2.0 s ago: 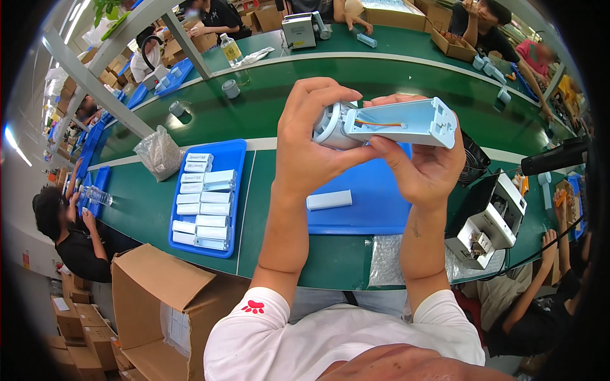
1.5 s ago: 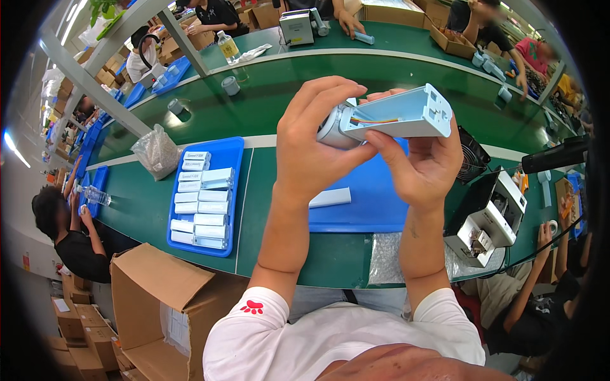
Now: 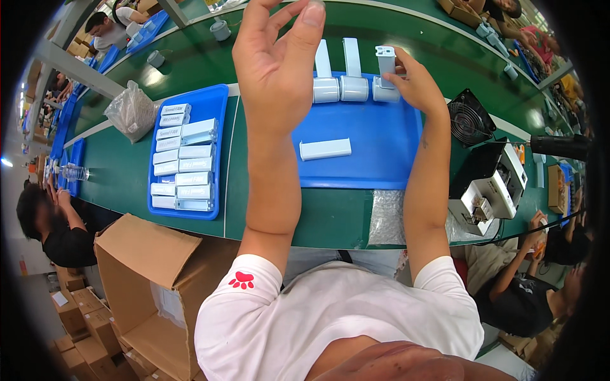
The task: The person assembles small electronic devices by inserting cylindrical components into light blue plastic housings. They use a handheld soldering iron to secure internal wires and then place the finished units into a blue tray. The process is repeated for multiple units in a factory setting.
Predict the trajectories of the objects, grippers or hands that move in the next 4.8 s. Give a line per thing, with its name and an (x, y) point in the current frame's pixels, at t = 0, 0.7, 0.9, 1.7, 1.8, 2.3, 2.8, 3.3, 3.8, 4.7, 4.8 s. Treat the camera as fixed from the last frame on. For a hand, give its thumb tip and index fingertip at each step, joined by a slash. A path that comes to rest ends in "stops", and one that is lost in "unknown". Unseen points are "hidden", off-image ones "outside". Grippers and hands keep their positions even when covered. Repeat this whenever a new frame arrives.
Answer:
light blue rectangular handle housing: (325, 150) (325, 150) (325, 150) (325, 150) (325, 150) (325, 150) (325, 150) (318, 144) (292, 183) (285, 212) (287, 213)
left hand: (306, 9)/outside (264, 12)/outside (252, 18)/outside (128, 85)/(126, 62) (127, 89)/(122, 70) (125, 92)/(119, 78) (105, 124)/(97, 115) (89, 156)/(85, 152) (97, 159)/(95, 152) (233, 62)/(229, 56) (232, 62)/(226, 56)
right hand: (385, 76)/(385, 50) (389, 75)/(396, 47) (380, 76)/(387, 50) (346, 81)/(351, 52) (312, 118)/(308, 91) (313, 188)/(305, 178) (317, 193)/(313, 179) (320, 154)/(313, 141) (287, 197)/(272, 163) (288, 223)/(269, 206) (292, 223)/(273, 206)

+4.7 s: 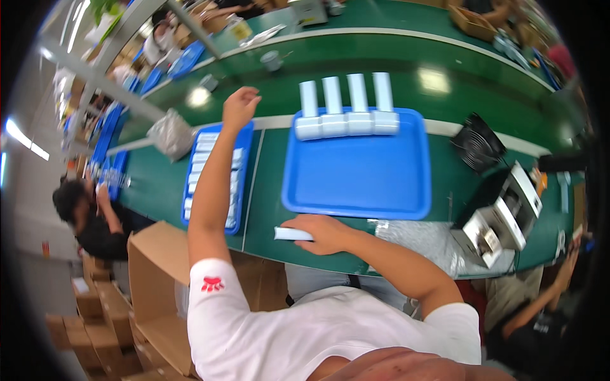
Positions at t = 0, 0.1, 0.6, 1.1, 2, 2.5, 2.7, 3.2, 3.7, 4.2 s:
light blue rectangular handle housing: (295, 234) (297, 235) (298, 242) (293, 237) (507, 123) (445, 81) (448, 77) (449, 77) (451, 82) (429, 115)
light blue cylindrical fan head: (272, 61) (272, 61) (270, 54) (276, 37) (352, 149) (344, 149) (353, 150) (356, 143) (362, 125) (357, 114)
left hand: (259, 98)/(256, 93) (260, 97)/(255, 91) (284, 64)/(270, 52) (234, 42)/(246, 34) (355, 139)/(360, 102) (354, 144)/(360, 107) (364, 146)/(373, 112) (365, 138)/(375, 105) (393, 139)/(375, 85) (401, 151)/(377, 82)
right hand: (299, 245)/(284, 229) (302, 245)/(288, 229) (306, 258)/(287, 238) (294, 250)/(281, 234) (538, 132)/(512, 80) (437, 120)/(446, 60) (454, 121)/(464, 58) (463, 107)/(459, 65) (423, 109)/(474, 64) (387, 139)/(491, 61)

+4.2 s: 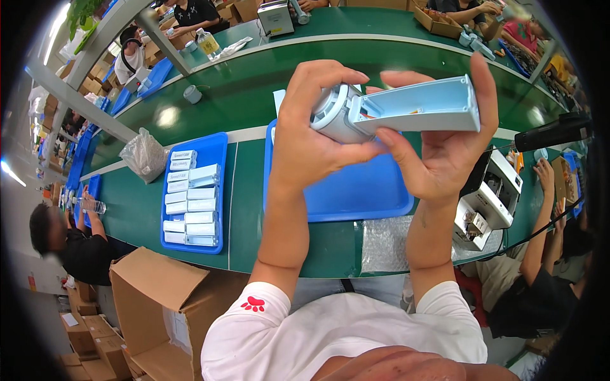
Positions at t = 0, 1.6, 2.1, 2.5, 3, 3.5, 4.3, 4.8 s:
light blue rectangular handle housing: (417, 107) (399, 93) (377, 100) (376, 98) (365, 105) (281, 120) (281, 125) (281, 127)
light blue cylindrical fan head: (338, 114) (388, 113) (384, 123) (385, 121) (375, 133) (294, 153) (286, 158) (286, 158)
light blue cylindrical fan head: (193, 94) (193, 94) (193, 94) (193, 94) (193, 94) (193, 94) (193, 94) (216, 86)
left hand: (387, 147)/(361, 79) (379, 128)/(356, 65) (346, 91)/(312, 45) (252, 75)/(222, 51) (209, 95)/(192, 72) (405, 153)/(394, 104) (309, 76)/(307, 68) (226, 92)/(207, 84)
right hand: (376, 134)/(473, 52) (396, 109)/(393, 62) (381, 111)/(370, 82) (378, 107)/(366, 80) (372, 118)/(353, 80) (289, 125)/(277, 94) (266, 246)/(257, 244) (272, 267)/(266, 265)

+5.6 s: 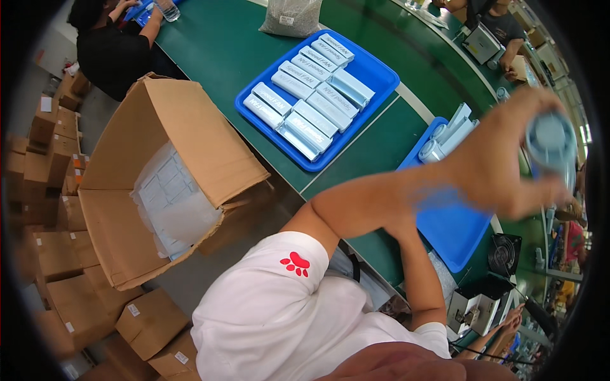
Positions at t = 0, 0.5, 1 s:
light blue cylindrical fan head: (550, 148) (535, 151) (458, 57)
light blue rectangular handle housing: (352, 87) (348, 86) (489, 145)
left hand: (555, 205)/(556, 122) (538, 229)/(556, 135) (475, 48)/outside
right hand: (370, 193)/(370, 188) (361, 109)/(367, 98) (503, 150)/(514, 132)

